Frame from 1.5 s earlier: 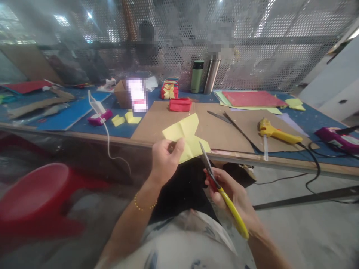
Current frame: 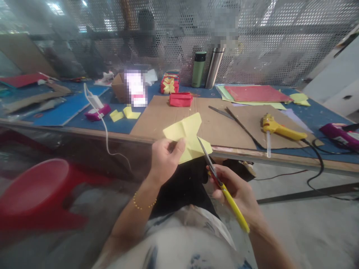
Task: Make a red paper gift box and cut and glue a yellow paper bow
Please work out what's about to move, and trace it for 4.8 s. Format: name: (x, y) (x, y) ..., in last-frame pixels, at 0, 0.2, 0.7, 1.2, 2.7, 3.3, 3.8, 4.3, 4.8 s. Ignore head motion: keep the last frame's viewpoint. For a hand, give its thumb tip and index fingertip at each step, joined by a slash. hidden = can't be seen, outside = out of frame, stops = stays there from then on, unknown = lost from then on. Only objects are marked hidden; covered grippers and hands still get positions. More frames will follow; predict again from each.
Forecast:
yellow paper bow cutout: (188, 137) (188, 137) (188, 138) (189, 138) (189, 141) (189, 146) (190, 147) (190, 149) (190, 150)
scissors with yellow and red handles: (217, 179) (217, 179) (218, 179) (219, 180) (225, 182) (225, 183) stops
left hand: (186, 140)/(183, 152) (187, 140)/(183, 151) (188, 141)/(183, 153) (189, 140)/(184, 151) (189, 143)/(183, 157) (190, 147)/(182, 159) stops
right hand: (211, 192)/(206, 171) (211, 192)/(206, 172) (211, 192)/(207, 171) (213, 193)/(207, 172) (219, 197)/(213, 175) (222, 202)/(215, 180) stops

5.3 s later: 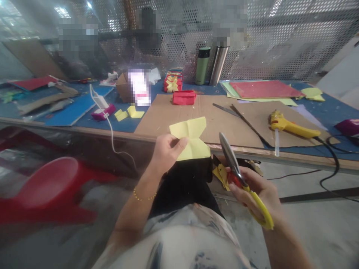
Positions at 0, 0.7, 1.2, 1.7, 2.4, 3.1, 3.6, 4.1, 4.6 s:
yellow paper bow cutout: (190, 139) (196, 152) (184, 182) (188, 177) (198, 154) (196, 154) (177, 143) (178, 144) (182, 147)
scissors with yellow and red handles: (240, 176) (221, 170) (214, 169) (226, 168) (237, 167) (232, 166) (216, 191) (212, 191) (213, 187)
left hand: (192, 143)/(189, 143) (200, 150)/(200, 150) (203, 185)/(197, 177) (197, 162)/(200, 151) (201, 160)/(201, 155) (203, 160)/(200, 154) (180, 148)/(178, 140) (179, 150)/(177, 144) (185, 153)/(183, 149)
right hand: (226, 184)/(225, 172) (213, 177)/(205, 164) (206, 175)/(192, 157) (206, 172)/(205, 150) (210, 166)/(221, 152) (207, 165)/(216, 154) (208, 202)/(204, 181) (207, 207)/(199, 181) (203, 197)/(200, 176)

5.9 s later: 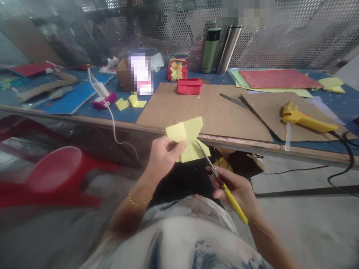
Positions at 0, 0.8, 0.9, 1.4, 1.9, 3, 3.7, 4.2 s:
yellow paper bow cutout: (188, 139) (189, 144) (189, 144) (191, 146) (192, 148) (191, 150) (183, 134) (186, 136)
scissors with yellow and red handles: (219, 179) (225, 180) (225, 181) (226, 182) (227, 183) (225, 184) (212, 183) (211, 183)
left hand: (191, 146)/(188, 142) (191, 149)/(191, 149) (191, 149)/(189, 150) (193, 152)/(191, 152) (194, 153)/(193, 154) (191, 154)/(189, 157) (186, 140)/(183, 140) (187, 141)/(185, 141)
right hand: (211, 195)/(205, 171) (221, 201)/(210, 175) (222, 201)/(211, 176) (221, 201)/(212, 178) (222, 201)/(212, 177) (221, 203)/(211, 180) (208, 193)/(198, 178) (203, 191)/(197, 177)

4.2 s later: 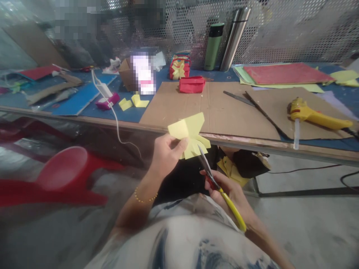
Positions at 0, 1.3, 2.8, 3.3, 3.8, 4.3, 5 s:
right hand: (207, 190)/(201, 176) (210, 198)/(202, 179) stops

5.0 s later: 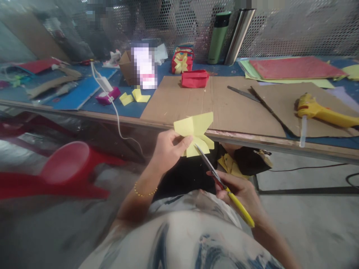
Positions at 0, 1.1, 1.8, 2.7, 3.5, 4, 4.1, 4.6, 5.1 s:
yellow paper bow cutout: (194, 133) (195, 135) (189, 126) (190, 127) (191, 127) (192, 128) (191, 128) (191, 128) (184, 130)
scissors with yellow and red handles: (219, 179) (219, 180) (219, 180) (211, 175) (211, 174) (210, 174) (210, 174) (210, 175) (229, 170)
left hand: (195, 138)/(194, 140) (196, 141)/(195, 139) (191, 133)/(188, 132) (193, 134)/(189, 136) (193, 133)/(190, 134) (192, 132)/(191, 136) (193, 133)/(191, 136) (193, 134)/(190, 136) (186, 136)/(184, 132)
right hand: (212, 196)/(205, 177) (215, 195)/(207, 177) (217, 191)/(203, 174) (201, 181)/(196, 166) (202, 180)/(196, 168) (200, 181)/(198, 168) (200, 181)/(198, 168) (199, 181)/(197, 168) (217, 175)/(216, 164)

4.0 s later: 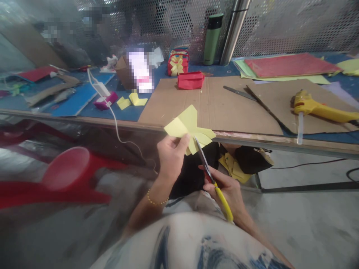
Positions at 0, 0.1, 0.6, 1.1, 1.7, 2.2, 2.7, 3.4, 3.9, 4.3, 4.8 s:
yellow paper bow cutout: (188, 129) (188, 129) (188, 130) (182, 132) (198, 151) (201, 174) (219, 142) (207, 138) (187, 129) (189, 134) (191, 137)
scissors with yellow and red handles: (209, 175) (209, 175) (209, 176) (228, 170) (259, 152) (222, 156) (264, 134) (244, 147) (232, 160) (220, 179) (219, 175)
left hand: (189, 133)/(189, 137) (190, 134)/(188, 137) (190, 135)/(187, 137) (184, 138)/(182, 134) (196, 155)/(198, 153) (197, 173)/(189, 175) (177, 110)/(189, 134) (219, 145)/(214, 143) (193, 136)/(189, 132) (195, 139)/(194, 136) (196, 143)/(195, 142)
right hand: (199, 183)/(197, 169) (199, 182)/(197, 169) (198, 183)/(197, 169) (216, 176)/(215, 164) (235, 158)/(239, 145) (203, 167)/(203, 150) (231, 140)/(240, 126) (219, 145)/(231, 135) (218, 163)/(219, 153) (209, 182)/(205, 168) (207, 180)/(204, 169)

